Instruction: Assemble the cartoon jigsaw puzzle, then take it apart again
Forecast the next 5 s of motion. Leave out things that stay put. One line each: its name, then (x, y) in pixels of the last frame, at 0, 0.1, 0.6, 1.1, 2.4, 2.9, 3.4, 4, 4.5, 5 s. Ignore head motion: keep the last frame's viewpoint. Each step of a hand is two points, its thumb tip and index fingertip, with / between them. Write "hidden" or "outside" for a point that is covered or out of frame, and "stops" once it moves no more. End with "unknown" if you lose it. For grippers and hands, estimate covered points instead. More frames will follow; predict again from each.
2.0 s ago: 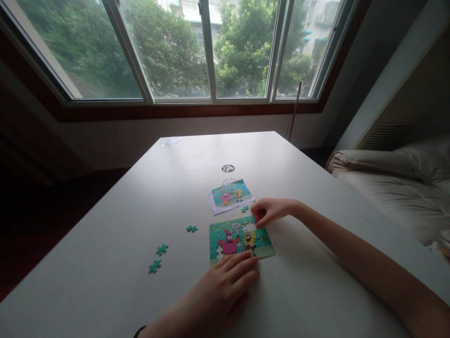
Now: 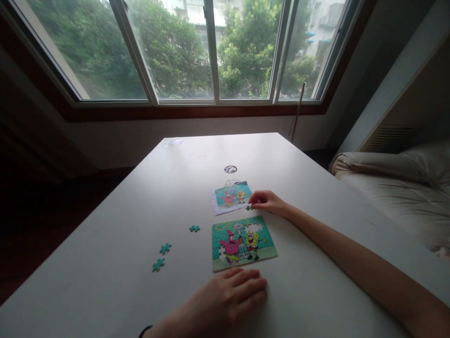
teal jigsaw piece with pale back: (250, 207) (249, 208) (249, 208) (249, 227) (250, 229) (250, 229) (250, 220) (248, 227) (242, 232) (242, 228)
left hand: (257, 307)/(270, 296) (256, 307)/(269, 298) (248, 294)/(267, 277) stops
right hand: (250, 207)/(249, 205) (251, 207)/(250, 205) (250, 207)/(250, 206) (250, 224)/(247, 225) (252, 226)/(249, 223) (252, 226)/(250, 224) (249, 222)/(250, 217) (252, 234)/(248, 225) (244, 233)/(240, 230) (238, 226)/(244, 227)

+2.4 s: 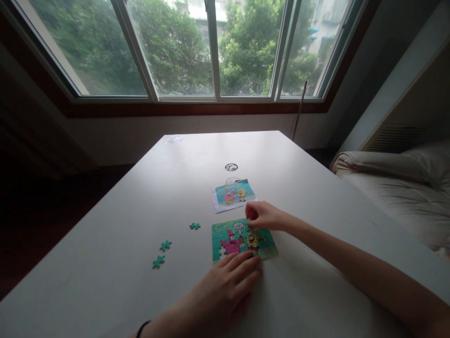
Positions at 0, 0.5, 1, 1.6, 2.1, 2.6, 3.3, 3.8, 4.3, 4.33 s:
teal jigsaw piece with pale back: (250, 227) (250, 227) (251, 218) (249, 225) (242, 230) (242, 226) hidden hidden (248, 214) (248, 214)
left hand: (249, 291)/(267, 277) (249, 292)/(266, 276) (248, 293)/(266, 277) (248, 292)/(267, 276) (248, 293)/(266, 277) (247, 291)/(266, 277) (248, 292)/(268, 277) (248, 293)/(267, 277) (214, 238)/(228, 224) (209, 234)/(222, 220)
right hand: (252, 224)/(249, 221) (252, 225)/(250, 222) (250, 220)/(251, 215) (253, 232)/(248, 223) (245, 232)/(241, 228) (238, 224)/(245, 225) (243, 211)/(243, 212) (246, 237)/(234, 211) (252, 193)/(248, 197) (252, 193)/(248, 198)

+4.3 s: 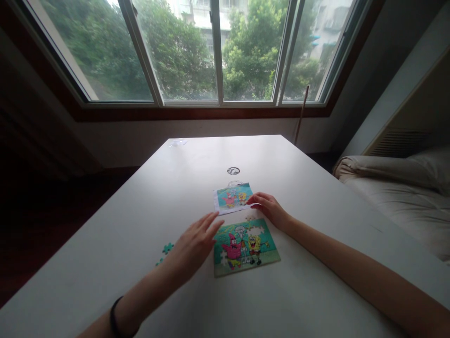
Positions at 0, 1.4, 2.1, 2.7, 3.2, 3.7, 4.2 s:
teal jigsaw piece: (197, 229) (228, 241) (248, 226) (251, 232) stops
left hand: (210, 238)/(224, 223) (224, 242)/(225, 242) (247, 292)/(265, 270) (250, 306)/(266, 276) stops
right hand: (254, 197)/(250, 202) (236, 247)/(234, 238) (252, 223)/(254, 224) (255, 230)/(257, 232) stops

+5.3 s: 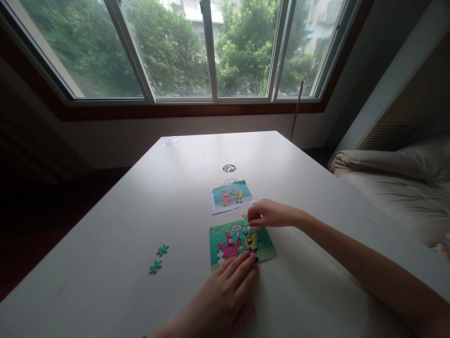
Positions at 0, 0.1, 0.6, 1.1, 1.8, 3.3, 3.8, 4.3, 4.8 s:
teal jigsaw piece: (248, 227) (248, 230) (247, 232) (254, 226) (255, 226) (217, 254) stops
left hand: (246, 301)/(263, 274) (247, 301)/(264, 274) (247, 302)/(263, 273) (247, 302)/(263, 273) (248, 301)/(263, 272) (256, 309)/(267, 298) (257, 309)/(270, 296) (257, 308)/(270, 299) (257, 305)/(270, 298)
right hand: (252, 226)/(253, 227) (252, 230)/(251, 228) (252, 235)/(251, 230) (256, 226)/(256, 224) (258, 227)/(257, 225) (217, 252)/(215, 250) (217, 257)/(215, 254) stops

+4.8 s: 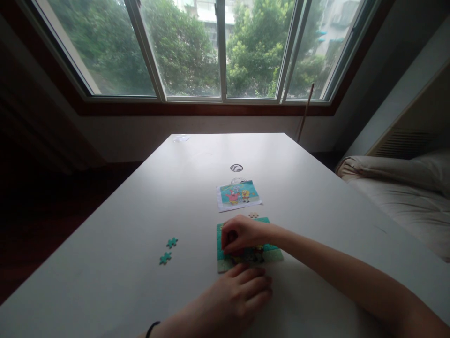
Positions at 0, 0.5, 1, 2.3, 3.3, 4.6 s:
teal jigsaw piece: (172, 242) (172, 242) (172, 242) (172, 242) (173, 240) (215, 232)
left hand: (264, 302)/(277, 297) (264, 304)/(277, 297) (265, 303)/(277, 298) (263, 303)/(272, 301) (164, 243)/(170, 240) (215, 236)/(212, 234)
right hand: (225, 255)/(223, 251) (225, 255)/(225, 250) (225, 248)/(222, 241) (224, 247)/(224, 245) (224, 228)/(224, 230) (219, 239)/(221, 235)

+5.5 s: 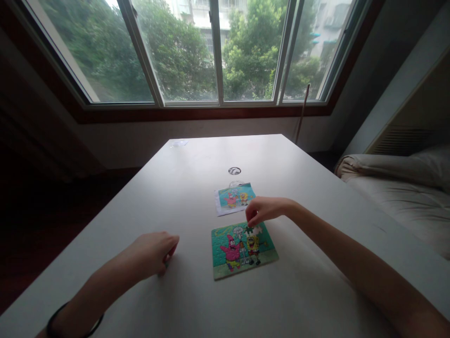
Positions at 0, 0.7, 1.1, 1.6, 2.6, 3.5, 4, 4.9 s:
right hand: (250, 227)/(251, 227) (250, 229)/(251, 229) (250, 230)/(252, 228) (250, 231)/(252, 226) (255, 217)/(253, 215) (251, 211)/(247, 213) (254, 215)/(248, 216) (256, 211)/(252, 210)

